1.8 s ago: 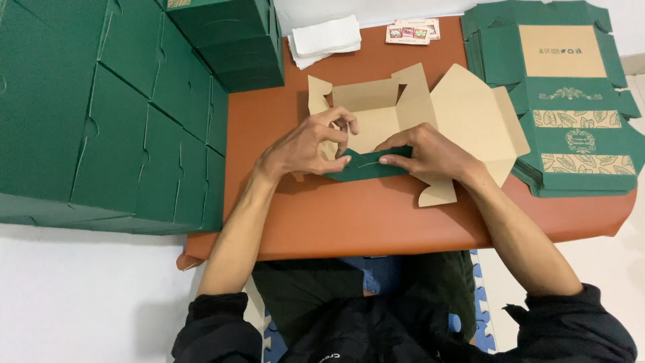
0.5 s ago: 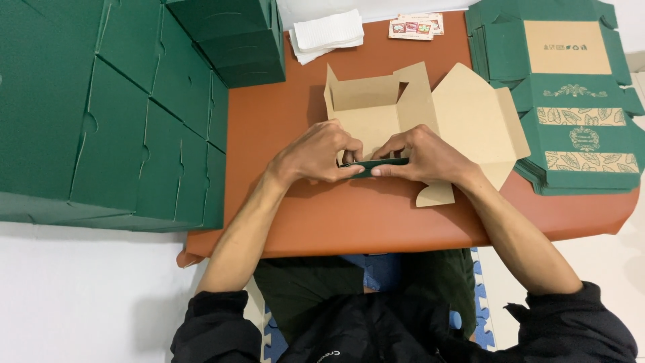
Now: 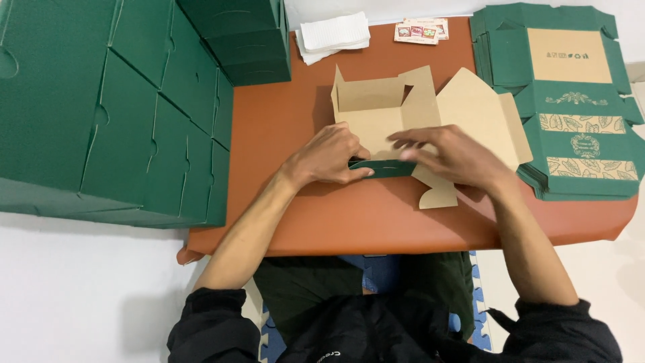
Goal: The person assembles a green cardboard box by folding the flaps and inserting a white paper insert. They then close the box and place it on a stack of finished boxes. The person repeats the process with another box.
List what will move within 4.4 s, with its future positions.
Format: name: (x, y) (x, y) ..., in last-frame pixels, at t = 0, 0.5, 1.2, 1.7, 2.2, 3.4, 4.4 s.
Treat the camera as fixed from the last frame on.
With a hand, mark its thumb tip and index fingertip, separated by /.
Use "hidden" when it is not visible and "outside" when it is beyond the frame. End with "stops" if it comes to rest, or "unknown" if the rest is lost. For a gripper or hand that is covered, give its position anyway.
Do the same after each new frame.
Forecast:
green cardboard box: (403, 131) (411, 128) (397, 122) (393, 121) (377, 150) (354, 125) (355, 110)
left hand: (368, 172)/(373, 165) (373, 169)/(346, 165) (369, 172)/(377, 166) (369, 174)/(371, 169) (357, 128)/(357, 125) (369, 152)/(377, 151) (362, 159)/(380, 105)
right hand: (396, 156)/(388, 141) (436, 174)/(426, 160) (398, 169)/(401, 162) (382, 169)/(384, 162) (401, 185)/(409, 183) (413, 140)/(388, 131) (398, 134)/(412, 133)

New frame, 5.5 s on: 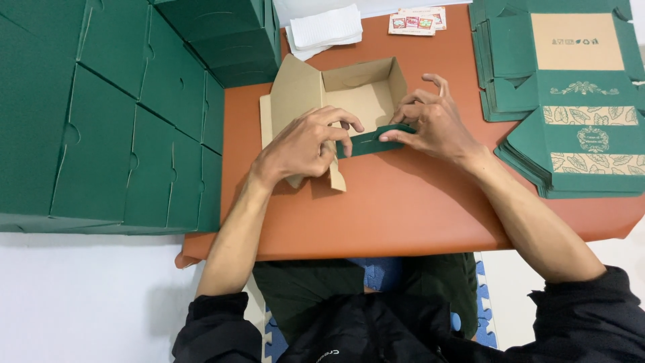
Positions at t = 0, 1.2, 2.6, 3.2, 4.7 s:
green cardboard box: (343, 106) (345, 106) (362, 117) (366, 124) (341, 137)
white paper insert: (326, 26) (326, 26) (326, 26) (326, 26) (304, 34)
left hand: (323, 148)/(344, 157) (345, 137)/(357, 117) (363, 160)/(370, 159) (339, 157)/(340, 165) (258, 98)/(272, 100)
right hand: (382, 135)/(394, 124) (378, 146)/(388, 129) (408, 108)/(400, 100) (403, 124)/(397, 98) (308, 32)/(313, 33)

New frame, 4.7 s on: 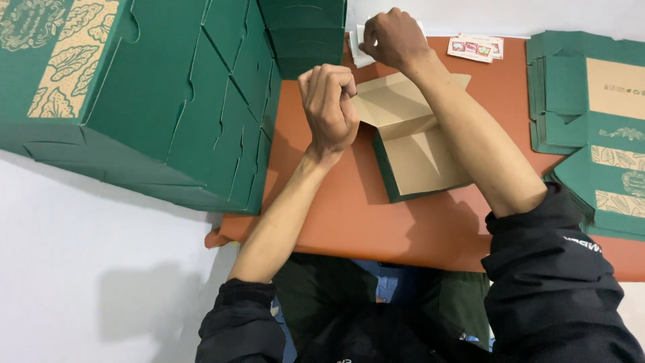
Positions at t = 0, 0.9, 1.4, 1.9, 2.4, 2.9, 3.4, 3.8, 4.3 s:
green cardboard box: (408, 141) (411, 132) (421, 134) (423, 132) (422, 132) (421, 133) (426, 126) (437, 109) (431, 119)
white paper insert: (363, 42) (451, 129) (440, 132) stops
small printed card: (471, 48) (471, 48) (471, 48) (464, 47) (491, 24) (438, 161) stops
left hand: (334, 92)/(350, 95) (345, 93)/(359, 93) (350, 98)/(364, 93) (352, 96)/(366, 92) (350, 98)/(368, 91) (355, 97)/(363, 87) (363, 90)/(362, 71) (373, 81)/(375, 64) (382, 94)/(396, 68)
right hand: (368, 42)/(372, 43) (440, 154)/(424, 159) (500, 56)/(483, 57) (476, 57)/(473, 55) (507, 34)/(505, 32) (464, 114)/(459, 94) (472, 82)/(482, 58) (498, 78)/(507, 72) (481, 93)/(494, 68)

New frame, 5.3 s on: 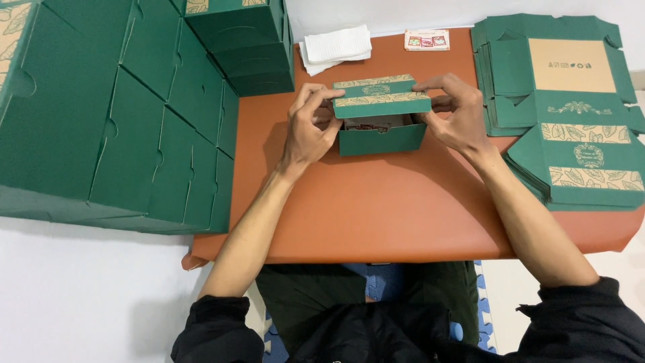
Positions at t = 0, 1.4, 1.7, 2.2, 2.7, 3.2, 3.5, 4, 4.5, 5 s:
green cardboard box: (380, 115) (379, 101) (379, 102) (378, 102) (378, 102) (376, 98) (377, 99) (381, 101) (381, 83) (377, 81)
left hand: (336, 114)/(343, 93) (353, 120)/(365, 95) (354, 120)/(365, 98) (356, 122)/(364, 99) (360, 127)/(365, 99) (362, 138)/(378, 109) (362, 137)/(377, 111) (369, 156)/(347, 78) (358, 135)/(318, 79) (356, 127)/(323, 86)
right hand: (417, 100)/(414, 86) (403, 117)/(394, 97) (402, 116)/(393, 98) (402, 119)/(395, 101) (395, 127)/(393, 101) (383, 133)/(377, 110) (383, 131)/(378, 113) (396, 127)/(388, 116) (380, 141)/(394, 87) (369, 137)/(390, 85)

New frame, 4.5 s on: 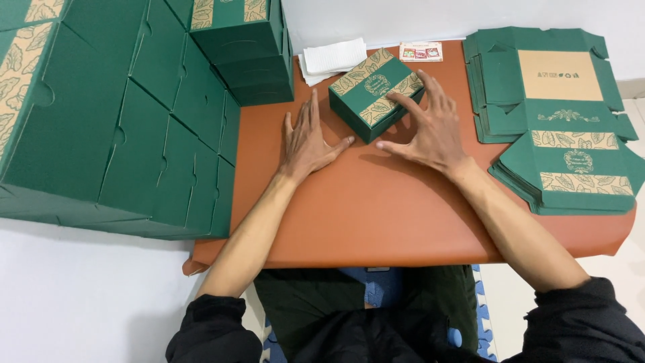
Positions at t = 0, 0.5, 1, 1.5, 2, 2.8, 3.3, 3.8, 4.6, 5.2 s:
green cardboard box: (376, 93) (373, 91) (376, 87) (339, 39) (225, 8) outside stops
flat green cardboard box blank: (564, 117) (564, 117) (564, 117) (564, 117) (564, 117) (564, 117) (567, 114) (572, 109) (488, 82) (382, 158)
left hand: (355, 143)/(316, 89) (353, 135)/(321, 96) (352, 135)/(322, 97) (343, 134)/(326, 97) (343, 135)/(327, 100) (341, 134)/(325, 98) (341, 136)/(326, 101) (341, 134)/(325, 100) (326, 113)/(326, 82) (327, 137)/(323, 117)
right hand: (376, 148)/(388, 96) (365, 145)/(385, 94) (370, 135)/(389, 96) (362, 88)/(372, 23) (263, 13)/outside (448, 83)/(451, 76) (472, 98)/(498, 94) (504, 67)/(509, 91) (597, 28)/(581, 46) (447, 121)/(456, 101)

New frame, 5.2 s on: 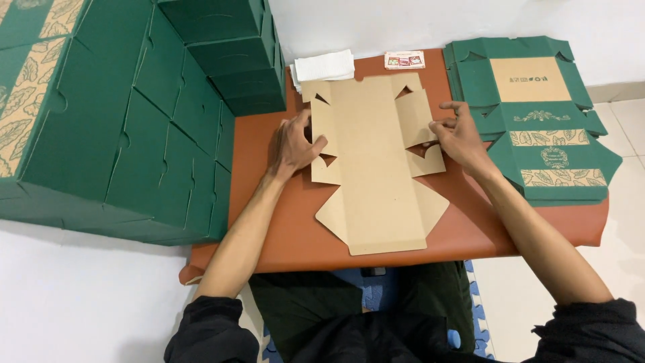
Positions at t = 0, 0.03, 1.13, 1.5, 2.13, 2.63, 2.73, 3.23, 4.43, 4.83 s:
left hand: (321, 144)/(316, 125) (320, 143)/(313, 129) (361, 191)/(369, 146) (362, 194)/(368, 148) (362, 195)/(368, 148) (362, 196)/(368, 149) (362, 196)/(368, 149) (356, 193)/(364, 150) (357, 208)/(364, 150) (352, 199)/(362, 150)
right hand: (433, 126)/(441, 106) (432, 125)/(440, 105) (439, 182)/(423, 184) (411, 204)/(407, 190) (405, 209)/(406, 199) (410, 226)/(405, 203) (408, 228)/(404, 202) (405, 232)/(402, 206) (376, 241)/(365, 213) (364, 247)/(360, 213)

